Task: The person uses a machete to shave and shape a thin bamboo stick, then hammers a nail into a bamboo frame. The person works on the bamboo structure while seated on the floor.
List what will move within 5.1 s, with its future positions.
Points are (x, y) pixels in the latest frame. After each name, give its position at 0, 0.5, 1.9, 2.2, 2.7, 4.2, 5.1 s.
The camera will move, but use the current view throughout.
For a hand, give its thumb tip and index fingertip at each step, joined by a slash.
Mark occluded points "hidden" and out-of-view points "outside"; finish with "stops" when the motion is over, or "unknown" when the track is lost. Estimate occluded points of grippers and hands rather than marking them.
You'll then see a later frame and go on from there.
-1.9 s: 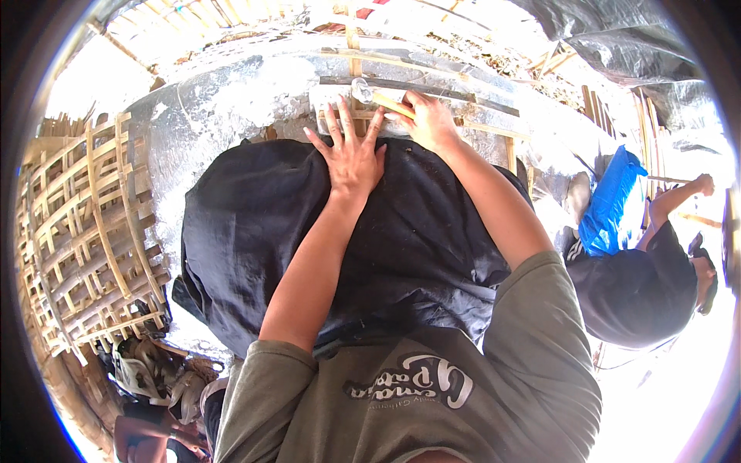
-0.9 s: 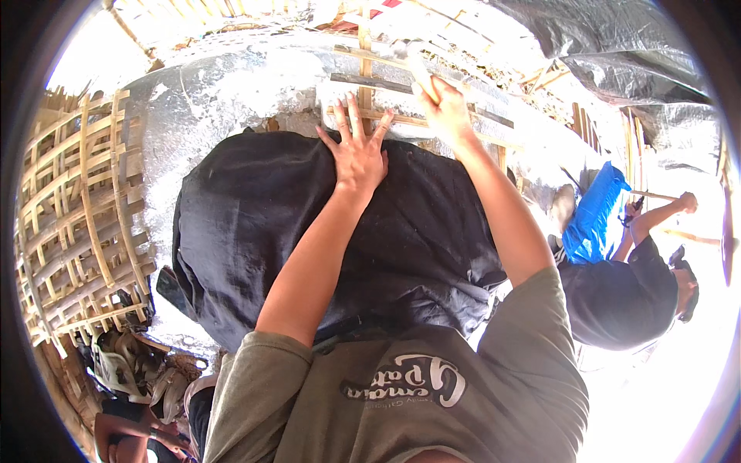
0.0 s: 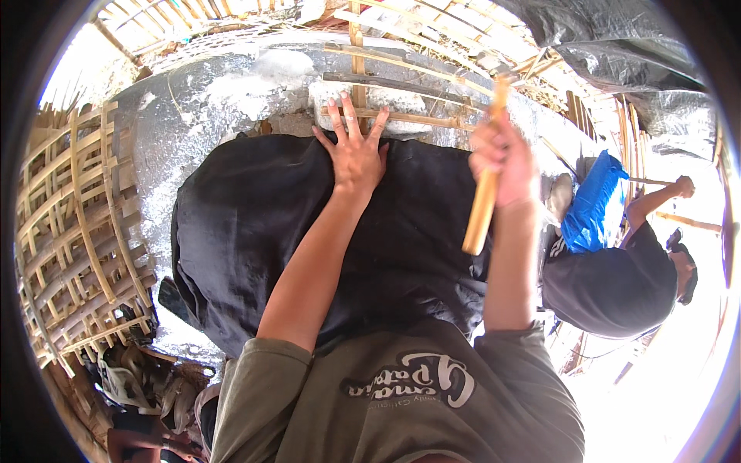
hammer with wooden handle: (491, 156) (421, 165) (418, 151) (427, 150) (420, 157) (411, 154) (410, 155)
right hand: (504, 105)/(490, 111) (417, 131)/(406, 144) (408, 133)/(409, 143) (421, 131)/(415, 145) (406, 143)/(415, 143) (400, 139)/(407, 143) (400, 145)/(408, 145)

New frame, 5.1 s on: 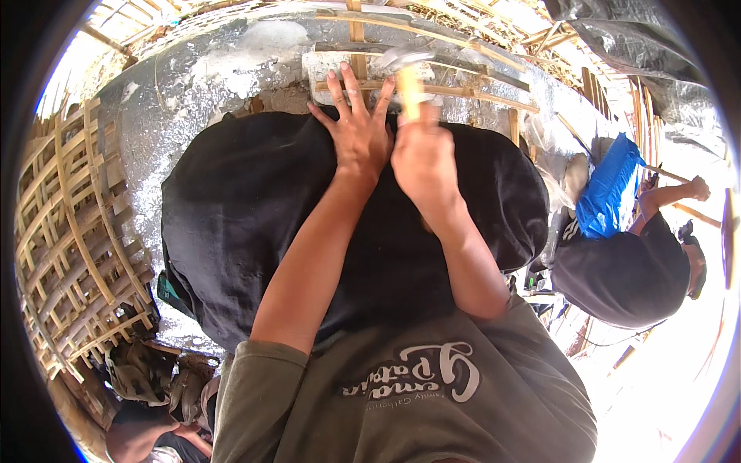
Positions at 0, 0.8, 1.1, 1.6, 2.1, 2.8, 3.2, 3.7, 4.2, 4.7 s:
hammer with wooden handle: (417, 132) (403, 141) (410, 141) (414, 140) (416, 139) (397, 137) (417, 122) (429, 122) (407, 139) (400, 140)

